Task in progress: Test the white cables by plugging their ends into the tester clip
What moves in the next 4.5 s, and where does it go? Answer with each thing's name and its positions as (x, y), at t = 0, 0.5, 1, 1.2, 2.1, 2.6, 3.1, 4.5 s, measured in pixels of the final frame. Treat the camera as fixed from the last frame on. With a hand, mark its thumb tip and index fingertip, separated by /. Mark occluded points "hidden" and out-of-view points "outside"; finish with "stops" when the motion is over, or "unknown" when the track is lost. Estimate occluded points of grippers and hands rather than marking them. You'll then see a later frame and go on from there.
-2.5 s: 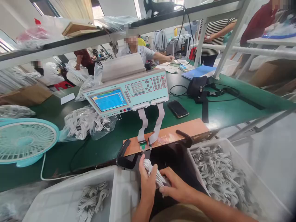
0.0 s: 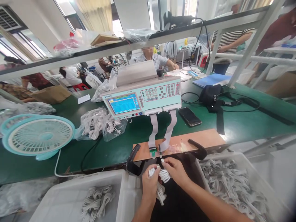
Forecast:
coiled white cable bundle: (161, 179) (160, 175) (159, 173) (160, 173) (161, 174) (160, 172) (160, 173) (180, 215)
left hand: (159, 166)/(158, 167) (158, 165)/(158, 167) (155, 161)/(154, 164) (155, 161)/(154, 165) (155, 159)/(153, 168) (154, 159)/(154, 167) (155, 158)/(154, 163) (177, 211)/(175, 205)
right hand: (163, 163)/(163, 167) (161, 161)/(162, 165) (159, 159)/(162, 165) (159, 158)/(161, 164) (160, 159)/(160, 164) (160, 159)/(158, 162) (159, 160)/(159, 163) (178, 195)/(177, 200)

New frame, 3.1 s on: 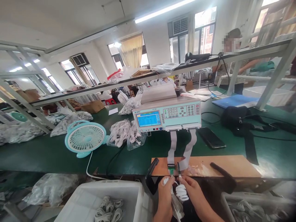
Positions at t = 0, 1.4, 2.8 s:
coiled white cable bundle: (180, 194) outside (178, 193)
left hand: (174, 176)/(173, 182) outside (173, 179)/(175, 189)
right hand: (179, 178)/(179, 183) outside (179, 177)/(179, 183)

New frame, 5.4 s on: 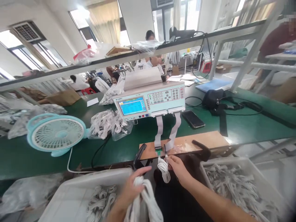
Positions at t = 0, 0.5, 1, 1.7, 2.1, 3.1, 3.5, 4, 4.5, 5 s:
coiled white cable bundle: (164, 169) (172, 173) hidden hidden hidden hidden hidden hidden hidden hidden
coiled white cable bundle: hidden (162, 196) (185, 210) outside outside (166, 177) (164, 173) stops
right hand: (166, 158)/(169, 165) (173, 166)/(176, 174) (214, 204)/(203, 201) outside (192, 207)/(194, 214) (167, 159)/(170, 164) (165, 157)/(168, 163) (165, 157)/(166, 162) stops

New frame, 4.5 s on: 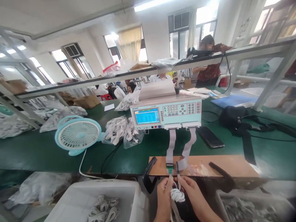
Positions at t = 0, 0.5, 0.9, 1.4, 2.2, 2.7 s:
coiled white cable bundle: (177, 197) (177, 197) (188, 218) outside (190, 217) (182, 199)
left hand: (172, 178)/(174, 187) (173, 176)/(172, 186) (180, 186)/(181, 195) (205, 211)/outside (182, 199)/(183, 209) (177, 186)/(177, 186)
right hand: (178, 178)/(175, 182) (178, 178)/(177, 184) (188, 191)/(194, 201) outside (190, 197)/(189, 203) (181, 182)/(182, 188)

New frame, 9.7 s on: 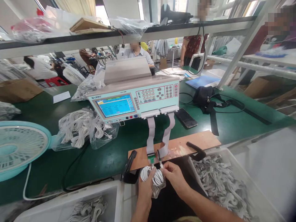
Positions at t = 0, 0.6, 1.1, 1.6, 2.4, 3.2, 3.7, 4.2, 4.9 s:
coiled white cable bundle: (154, 178) (154, 178) (155, 178) (155, 179) (174, 194) (163, 197) (158, 187) (158, 186) (154, 179)
left hand: (154, 167)/(152, 166) (154, 167)/(152, 166) (152, 167)/(153, 167) (155, 167)/(153, 166) (177, 185)/(171, 178) (166, 192)/(163, 192) (160, 176)/(156, 174) (160, 176)/(157, 177) (153, 170)/(149, 170)
right hand: (160, 169)/(164, 173) (159, 165)/(163, 172) (159, 166)/(160, 172) (159, 166)/(162, 172) (182, 190)/(179, 191) (172, 188)/(170, 190) (163, 168)/(164, 174) (162, 168)/(164, 174) (160, 166)/(164, 173)

